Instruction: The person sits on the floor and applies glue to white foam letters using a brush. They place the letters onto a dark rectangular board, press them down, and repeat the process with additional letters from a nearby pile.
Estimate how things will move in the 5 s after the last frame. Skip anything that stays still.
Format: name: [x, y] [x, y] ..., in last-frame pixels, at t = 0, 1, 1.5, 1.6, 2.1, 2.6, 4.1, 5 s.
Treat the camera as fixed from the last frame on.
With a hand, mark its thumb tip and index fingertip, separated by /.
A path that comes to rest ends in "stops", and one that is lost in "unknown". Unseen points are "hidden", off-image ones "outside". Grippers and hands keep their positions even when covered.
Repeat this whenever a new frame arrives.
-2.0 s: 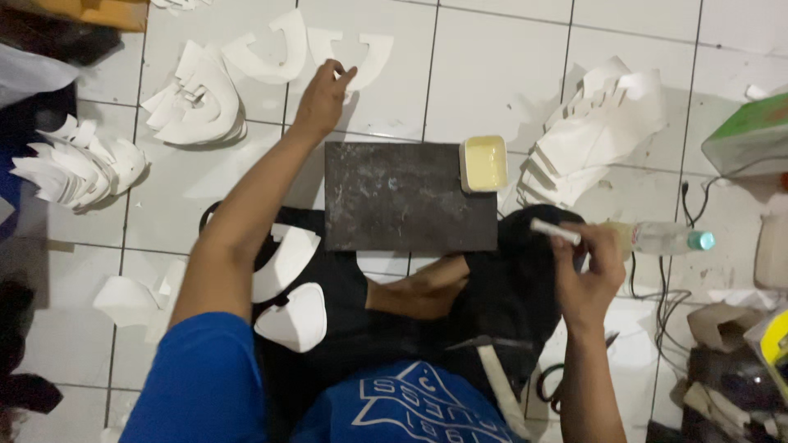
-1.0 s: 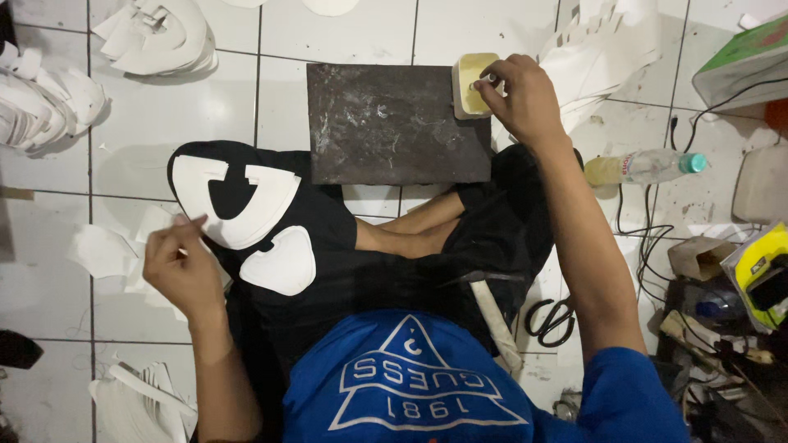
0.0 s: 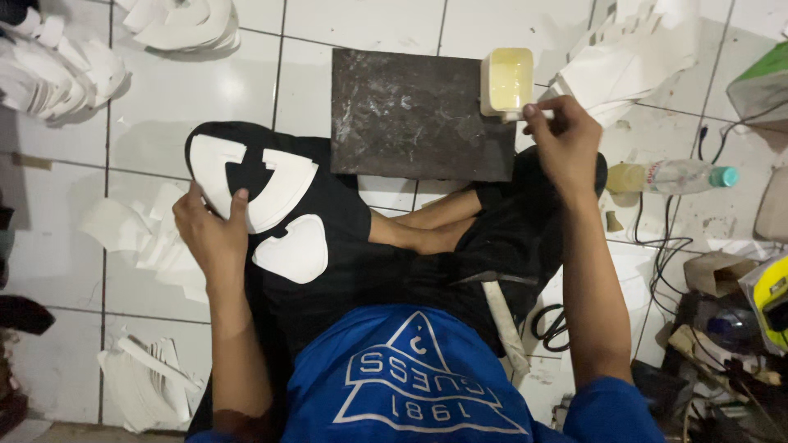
small white glue brush: [527, 114] [553, 109] [525, 140] [568, 130] [569, 134] [533, 116] [404, 76] [399, 76]
white U-shaped foam cutout: [250, 192] [223, 199] [205, 138] [281, 96] [408, 116] [406, 115] [389, 117] [388, 119]
left hand: [243, 192]/[195, 183] [219, 190]/[190, 200] [206, 130]/[174, 115] [273, 84]/[248, 63] [389, 135]/[375, 125] [410, 155]/[396, 118] [397, 140]/[365, 80] [397, 141]/[365, 81]
right hand: [530, 107]/[537, 108] [570, 99]/[569, 106] [534, 132]/[537, 139] [577, 113]/[577, 126] [585, 129]/[589, 135] [531, 112]/[543, 112] [396, 73]/[405, 80] [391, 72]/[405, 82]

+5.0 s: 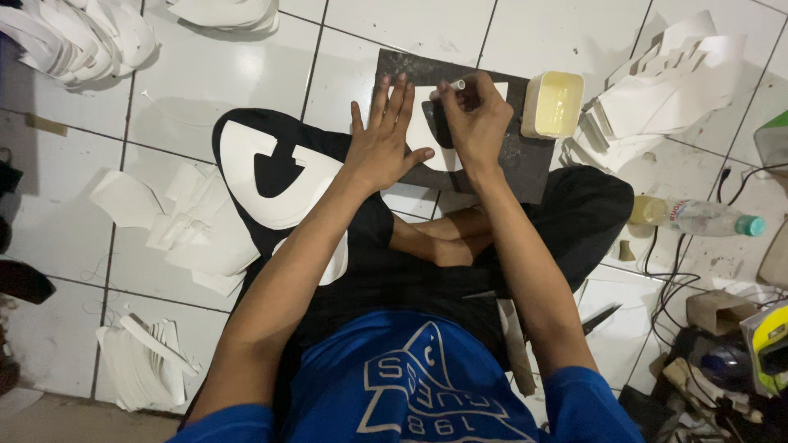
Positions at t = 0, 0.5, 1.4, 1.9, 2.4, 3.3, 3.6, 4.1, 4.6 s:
small white glue brush: [452, 87] [446, 86] [425, 96] [447, 103] [434, 92] [421, 100] [427, 118] [525, 90] [561, 93]
right hand: [444, 82]/[456, 94] [439, 81]/[450, 92] [422, 98]/[430, 93] [451, 104]/[450, 100] [432, 89]/[435, 89] [422, 101]/[421, 93] [425, 119]/[424, 116] [529, 91]/[529, 81] [550, 96]/[558, 89]

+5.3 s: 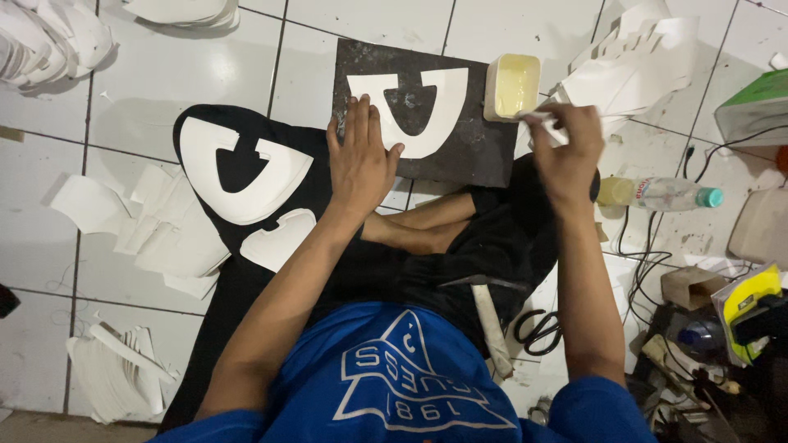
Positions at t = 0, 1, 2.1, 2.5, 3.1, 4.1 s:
small white glue brush: [533, 116] [477, 121] [392, 113] [392, 117] [412, 133] [474, 102]
right hand: [524, 115]/[539, 111] [476, 125]/[478, 108] [392, 116]/[390, 106] [392, 120]/[391, 109] [410, 136]/[411, 128] [483, 104]/[477, 94]

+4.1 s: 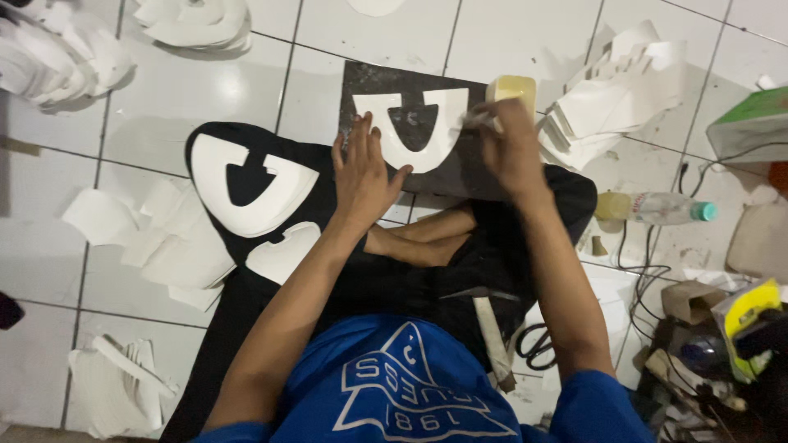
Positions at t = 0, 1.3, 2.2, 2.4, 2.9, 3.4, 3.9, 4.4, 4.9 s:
small white glue brush: [473, 119] [534, 130] [435, 95] [435, 96] [447, 95] [445, 112] [437, 143] stops
right hand: [481, 122]/[476, 112] [521, 130]/[534, 126] [433, 95]/[434, 95] [434, 97]/[433, 93] [453, 97]/[449, 92] [455, 115]/[447, 108] [437, 147]/[438, 138] stops

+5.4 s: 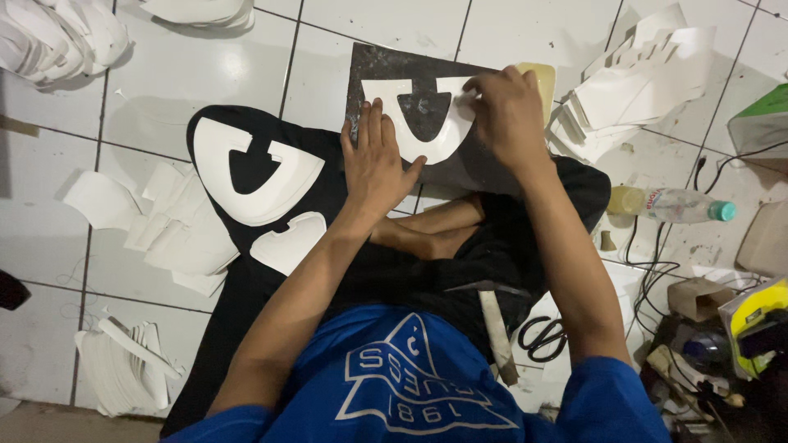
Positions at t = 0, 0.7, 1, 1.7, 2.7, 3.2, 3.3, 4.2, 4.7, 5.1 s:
small white glue brush: [469, 96] [453, 82] [460, 81] [450, 127] [452, 82] [456, 85] [457, 103] [458, 102] [457, 83] [571, 122]
left hand: [423, 156]/[387, 115] [422, 157]/[387, 114] [423, 156]/[387, 114] [423, 159]/[389, 120] [425, 155]/[389, 117] [424, 154]/[388, 116] [424, 156]/[387, 116] [423, 156]/[387, 113] [422, 157]/[386, 115] [401, 142]/[379, 113]
right hand: [479, 99]/[467, 90] [459, 82]/[457, 77] [466, 81]/[466, 78] [453, 131]/[452, 121] [458, 82]/[458, 81] [464, 88]/[464, 88] [459, 103]/[462, 100] [460, 103]/[460, 102] [467, 81]/[466, 76] [568, 120]/[579, 119]

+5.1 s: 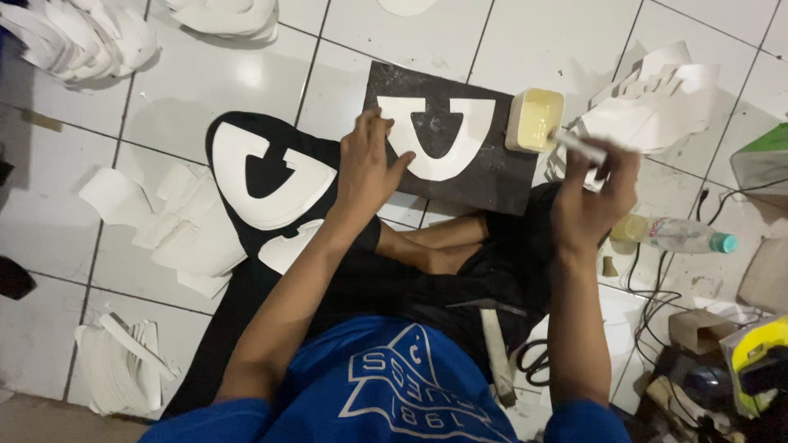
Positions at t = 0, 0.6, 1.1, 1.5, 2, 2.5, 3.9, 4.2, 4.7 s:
small white glue brush: [579, 146] [561, 200] [580, 198] [598, 201] [607, 210] [599, 129] [536, 159] [549, 157] [551, 155]
white U-shaped foam cutout: [435, 141] [432, 140] [477, 64] [486, 42] [492, 27] [496, 32] stops
left hand: [412, 156]/[392, 127] [435, 178]/[435, 175] [434, 53]/[436, 47] unknown
right hand: [576, 144]/[586, 144] [562, 203]/[572, 200] [577, 199]/[588, 198] [601, 205]/[604, 201] [608, 210]/[619, 210] [592, 126]/[622, 109] [531, 159]/[544, 150] [547, 157]/[564, 150] [548, 155]/[563, 150]

